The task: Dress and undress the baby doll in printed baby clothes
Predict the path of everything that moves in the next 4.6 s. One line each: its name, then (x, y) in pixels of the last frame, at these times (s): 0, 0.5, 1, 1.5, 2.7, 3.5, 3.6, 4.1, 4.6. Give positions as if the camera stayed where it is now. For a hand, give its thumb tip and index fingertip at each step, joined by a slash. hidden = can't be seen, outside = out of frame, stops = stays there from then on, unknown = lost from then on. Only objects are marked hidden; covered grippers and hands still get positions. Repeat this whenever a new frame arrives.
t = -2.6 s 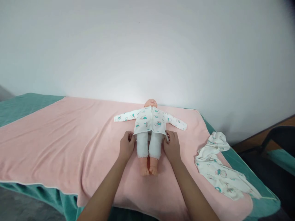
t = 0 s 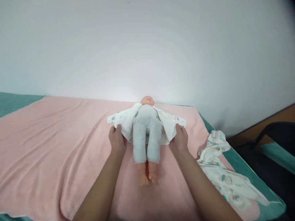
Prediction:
printed baby shirt: (130, 120) (175, 149) stops
printed baby pants: (222, 172) (213, 162) (179, 139) (154, 142) (133, 140) (128, 152) (126, 150) (148, 138) (155, 142)
left hand: (120, 125)/(120, 125) (119, 141)/(117, 135) (185, 194)/(193, 142) (151, 117)/(146, 127) unknown
right hand: (177, 125)/(174, 126) (212, 183)/(200, 163) (189, 120)/(176, 130) (164, 123)/(156, 126) unknown

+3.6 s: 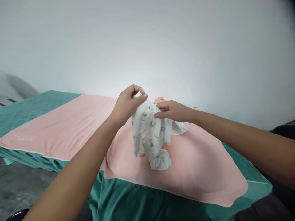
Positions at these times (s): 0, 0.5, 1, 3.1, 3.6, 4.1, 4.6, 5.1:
baby doll: (167, 128) (167, 128) (167, 128) (167, 128) (167, 114) (161, 108) stops
printed baby pants: (148, 129) (166, 122) (176, 126) (165, 157) (170, 140) (166, 130) (160, 124) (161, 125)
left hand: (148, 96)/(145, 95) (162, 107)/(163, 105) (175, 118)/(169, 122) (172, 144)/(170, 143) (175, 125)/(175, 125) (172, 115)/(169, 115) (157, 115)/(156, 115) (161, 119)/(163, 116)
right hand: (155, 117)/(157, 118) (167, 102)/(170, 101) (171, 100)/(169, 104) (174, 146)/(168, 145) (174, 133)/(170, 128) (173, 119)/(171, 116) (160, 118)/(159, 117) (165, 113)/(164, 112)

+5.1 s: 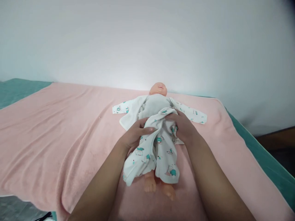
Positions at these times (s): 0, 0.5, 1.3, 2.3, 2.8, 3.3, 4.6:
baby doll: (156, 107) (156, 107) (156, 107) (160, 123) (161, 122) (159, 119) (156, 109)
printed baby pants: (155, 146) (152, 147) (156, 149) (164, 184) (157, 177) (152, 168) (151, 148)
left hand: (156, 131)/(160, 121) (150, 119)/(152, 117) (148, 121)/(150, 120) outside/(155, 197) (147, 208)/(143, 191) (134, 155)/(134, 154) (136, 119)/(137, 115)
right hand: (164, 117)/(163, 112) (149, 132)/(149, 129) (153, 137)/(147, 128) (157, 155)/(156, 153) (154, 157)/(153, 154) (152, 156)/(153, 151) (151, 135)/(150, 136)

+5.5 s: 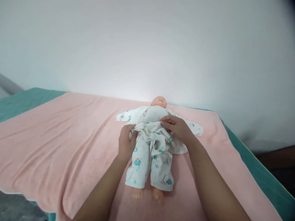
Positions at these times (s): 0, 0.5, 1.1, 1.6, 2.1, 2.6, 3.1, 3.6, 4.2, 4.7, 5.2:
printed baby pants: (151, 151) (152, 153) (152, 152) (151, 148) (152, 148) (153, 151) (153, 150) (154, 150) (156, 148) (155, 146) (154, 148)
left hand: (136, 132)/(137, 127) (142, 199)/(143, 186) (143, 123)/(146, 120) (154, 122)/(150, 125) (141, 116)/(139, 119) (140, 129)/(141, 126) (141, 126)/(145, 118) (137, 126)/(141, 127) (145, 125)/(150, 121) (145, 131)/(150, 122) (135, 126)/(132, 120)
right hand: (162, 124)/(161, 122) (163, 123)/(160, 121) (161, 124)/(159, 123) (164, 122)/(164, 122) (171, 122)/(173, 123) (169, 135)/(170, 131) (169, 134)/(171, 131) (171, 131)/(172, 131) (171, 128)/(171, 123) (171, 132)/(168, 130) (175, 138)/(174, 132)

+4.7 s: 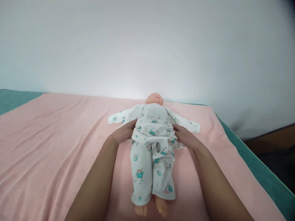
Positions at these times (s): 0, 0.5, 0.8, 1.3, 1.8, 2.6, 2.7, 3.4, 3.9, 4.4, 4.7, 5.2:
printed baby shirt: (131, 114) (130, 119) (127, 124) (122, 130) (123, 114) stops
left hand: (142, 136)/(146, 125) (129, 130)/(125, 123) (119, 130)/(118, 129) (107, 136)/(105, 133) (144, 119)/(144, 116) (148, 112)/(143, 115) (147, 114)/(144, 118) (141, 112)/(140, 114) (141, 120)/(140, 122) (138, 127)/(139, 125) (138, 124)/(138, 124) (139, 126)/(139, 126)
right hand: (170, 134)/(166, 132) (174, 139)/(172, 133) (182, 137)/(185, 134) (203, 148)/(204, 139) (162, 122)/(161, 120) (156, 112)/(160, 114) (161, 111)/(162, 113) (170, 128)/(168, 122) (171, 126)/(170, 119) (169, 129)/(167, 126) (169, 129)/(169, 128) (168, 128)/(168, 129)

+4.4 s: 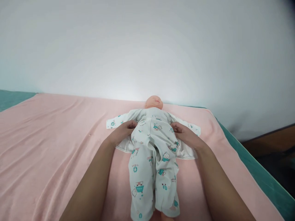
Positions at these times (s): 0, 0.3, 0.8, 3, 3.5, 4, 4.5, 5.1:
right hand: (170, 134)/(169, 131) (171, 133)/(171, 132) (169, 132)/(169, 133) (164, 131)/(162, 129) (171, 125)/(169, 124) (160, 125)/(164, 125) (162, 113)/(167, 118) (166, 118)/(166, 121)

